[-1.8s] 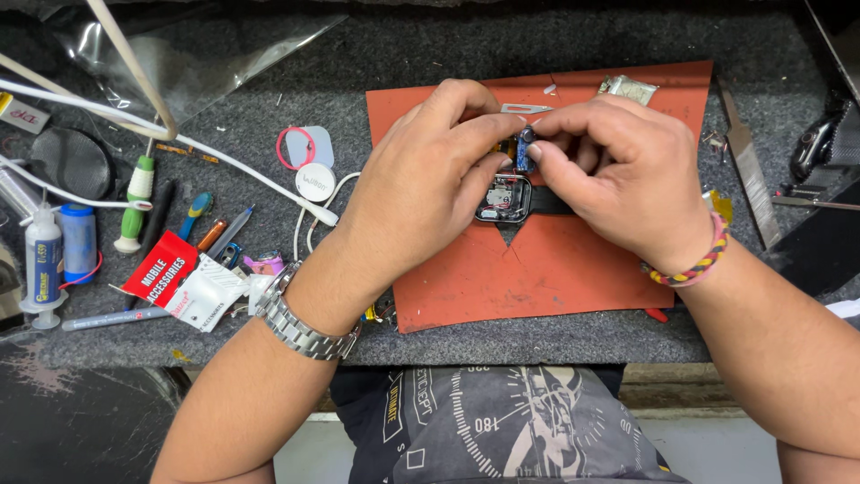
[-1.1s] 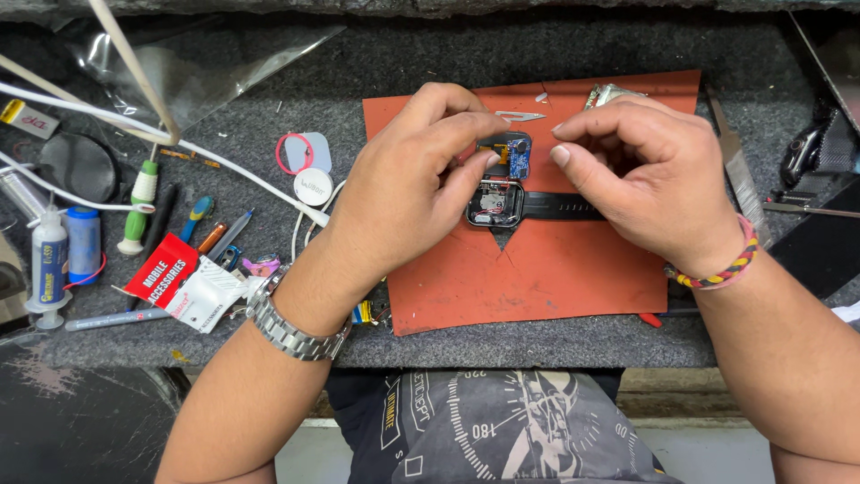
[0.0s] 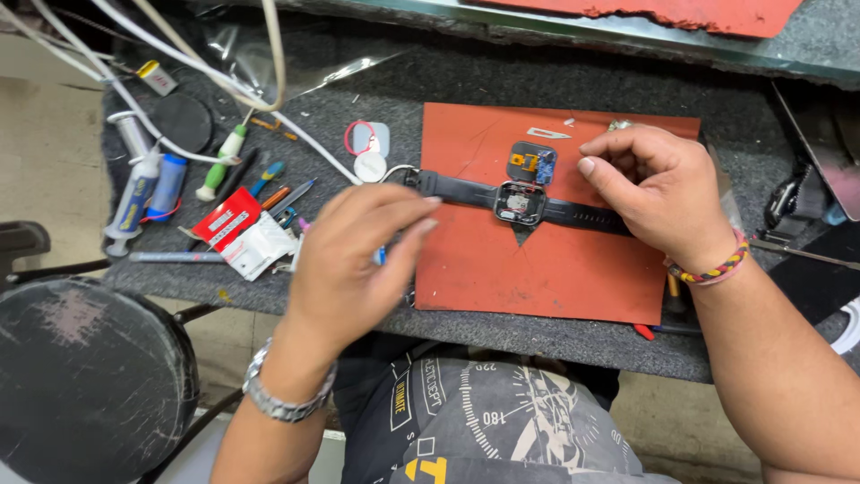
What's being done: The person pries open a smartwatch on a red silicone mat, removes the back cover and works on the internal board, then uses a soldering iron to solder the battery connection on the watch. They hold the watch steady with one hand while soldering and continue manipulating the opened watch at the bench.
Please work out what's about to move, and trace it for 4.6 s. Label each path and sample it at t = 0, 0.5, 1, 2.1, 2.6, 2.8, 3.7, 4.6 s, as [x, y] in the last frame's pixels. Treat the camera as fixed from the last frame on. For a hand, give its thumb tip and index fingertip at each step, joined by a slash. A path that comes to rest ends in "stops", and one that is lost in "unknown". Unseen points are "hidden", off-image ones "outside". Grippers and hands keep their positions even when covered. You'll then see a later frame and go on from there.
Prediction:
small silver battery with yellow tape: [156, 78] [156, 78] [91, 112] [418, 313] [388, 330] [390, 337] [417, 297] [439, 307]
long grey-white cable: hidden hidden hidden [169, 193] [142, 205] [152, 198] [154, 183] [164, 193]
grey charging cable: hidden hidden hidden [267, 194] [251, 193] [254, 166] hidden hidden
left hand: [421, 226]/[422, 203] [104, 150]/[87, 136] [32, 103]/[33, 93] [307, 308]/[336, 274] [329, 331]/[320, 302] [348, 335]/[328, 293] [398, 308]/[365, 274] [392, 287]/[358, 265]
right hand: [588, 165]/[590, 155] [586, 166]/[586, 156] [593, 164]/[594, 154] [404, 251]/[377, 237] [384, 288]/[371, 286] [395, 296]/[390, 284] [431, 314]/[431, 281] [450, 325]/[456, 309]

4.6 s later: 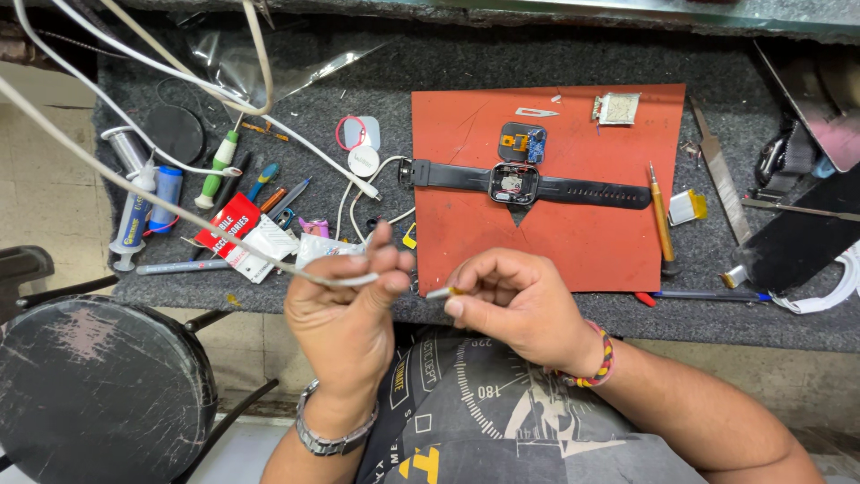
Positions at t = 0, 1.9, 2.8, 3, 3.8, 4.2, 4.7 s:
small silver battery with yellow tape: [443, 292] [480, 243] [480, 252] [484, 251] [464, 325] [521, 188] [527, 182]
black soldering iron with braided cord: hidden hidden [648, 329] [662, 330] [692, 314] [682, 241] [676, 213]
left hand: [396, 275]/[362, 257] [141, 349]/[120, 323] [483, 280]/[464, 258] [487, 274]/[470, 258] [460, 331]/[466, 315] [502, 187]/[523, 170] [523, 196]/[529, 170]
right hand: [456, 308]/[460, 292] [513, 305]/[526, 292] [548, 339]/[612, 341] [559, 344]/[622, 341] [616, 334]/[663, 316] [628, 287]/[647, 235] [619, 239]/[644, 217]

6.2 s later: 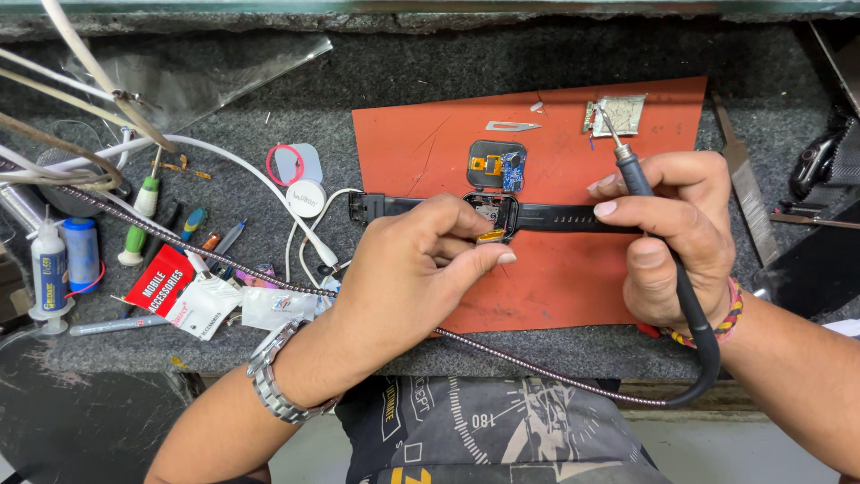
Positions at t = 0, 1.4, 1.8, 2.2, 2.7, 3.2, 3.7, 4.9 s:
small silver battery with yellow tape: [490, 237] [506, 308] [411, 316] [511, 226] [496, 214] [493, 209] [490, 204] [486, 203]
black soldering iron with braided cord: [654, 222] [673, 246] [699, 250] [694, 252] [634, 270] [618, 257] [617, 260] [611, 254]
left hand: [502, 256]/[482, 236] [466, 339]/[477, 325] [392, 337]/[407, 320] [494, 246]/[507, 229] [476, 240]/[490, 228] [475, 239]/[488, 223] [480, 230]/[486, 212] [476, 228]/[481, 208]
right hand: [640, 245]/[611, 207] [668, 254]/[618, 204] [704, 252]/[692, 206] [681, 246]/[680, 211] [583, 250]/[599, 242] [572, 246]/[582, 236] [571, 247]/[583, 235] [560, 241]/[561, 237]

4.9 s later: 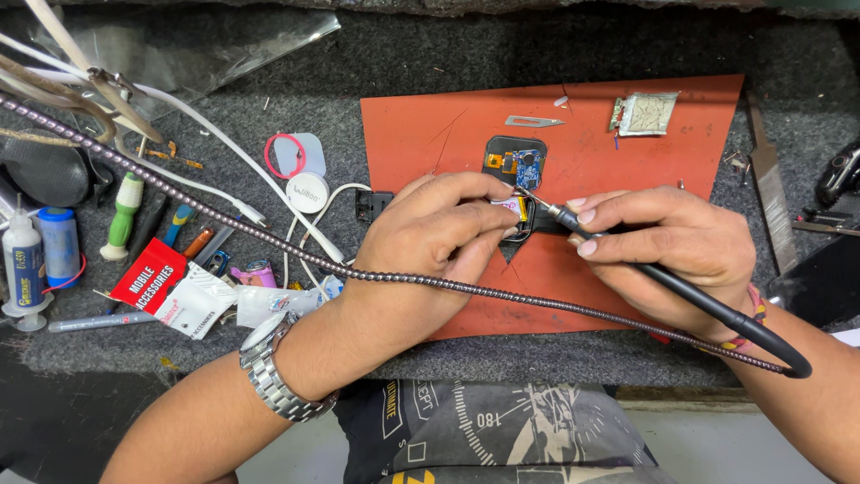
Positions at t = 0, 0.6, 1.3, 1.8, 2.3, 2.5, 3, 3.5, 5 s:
black soldering iron with braided cord: [642, 266] [641, 265] [637, 267] [638, 269] [637, 268] [637, 269] [652, 269] [654, 257] [600, 260]
right hand: [585, 249]/[589, 247] [585, 251]/[589, 249] [584, 251]/[584, 248] [583, 254]/[584, 251] [582, 254]/[583, 251] [584, 255]/[585, 252] [593, 247]/[600, 248] [602, 234]/[628, 234] [564, 245]/[576, 244]

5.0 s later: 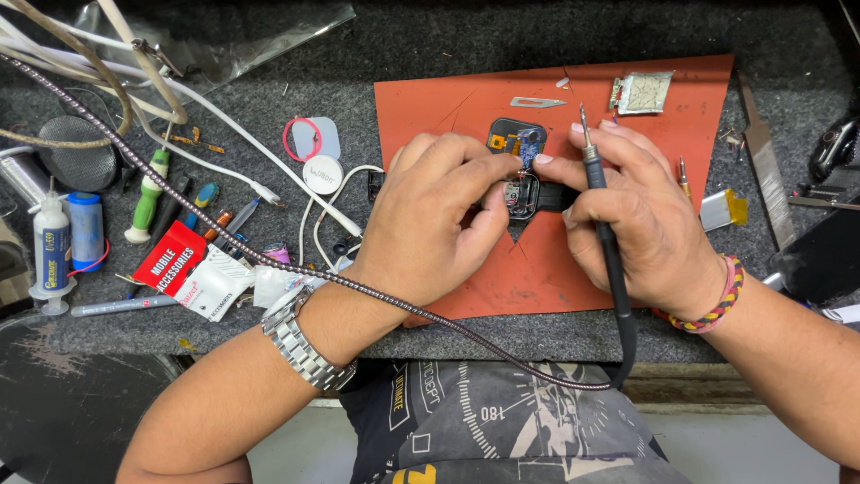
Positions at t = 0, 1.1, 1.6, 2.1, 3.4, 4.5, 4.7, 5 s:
black soldering iron with braided cord: [603, 222] [620, 220] [634, 215] [650, 195] [610, 148] [720, 172] [682, 226] [633, 257]
left hand: [499, 196]/[514, 164] [498, 210]/[523, 179] [502, 210]/[523, 178] [506, 201]/[521, 173] [507, 216]/[518, 179] [498, 221]/[521, 179] stops
right hand: [569, 212]/[581, 206] [581, 201]/[598, 196] [589, 195]/[615, 191] [591, 187]/[630, 170] [547, 150]/[594, 125] [651, 182]/[704, 154] [668, 273]/[637, 207] [597, 247]/[599, 232]

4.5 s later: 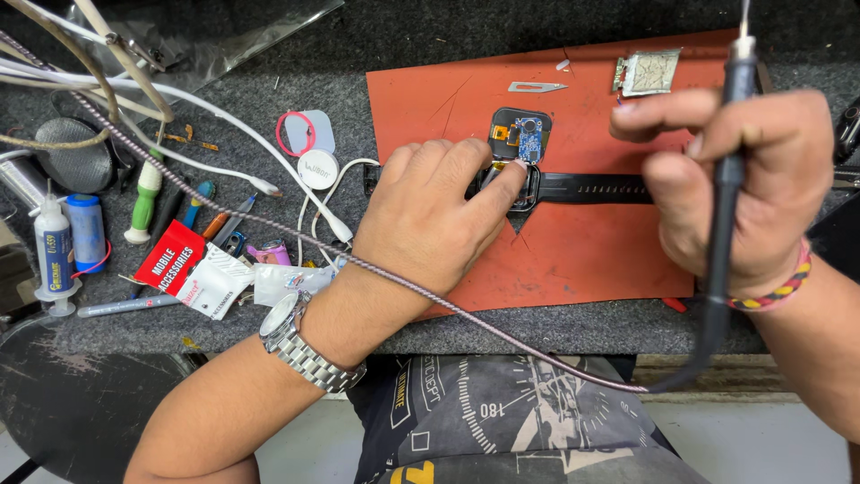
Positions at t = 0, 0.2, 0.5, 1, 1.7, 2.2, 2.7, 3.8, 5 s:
black soldering iron with braided cord: [730, 155] [688, 213] [638, 247] [622, 251] stops
right hand: [654, 168]/[712, 136] [673, 264]/[641, 194] [600, 238]/[602, 222] [582, 243]/[582, 237] [576, 239]/[576, 230] [577, 240]/[575, 234] stops

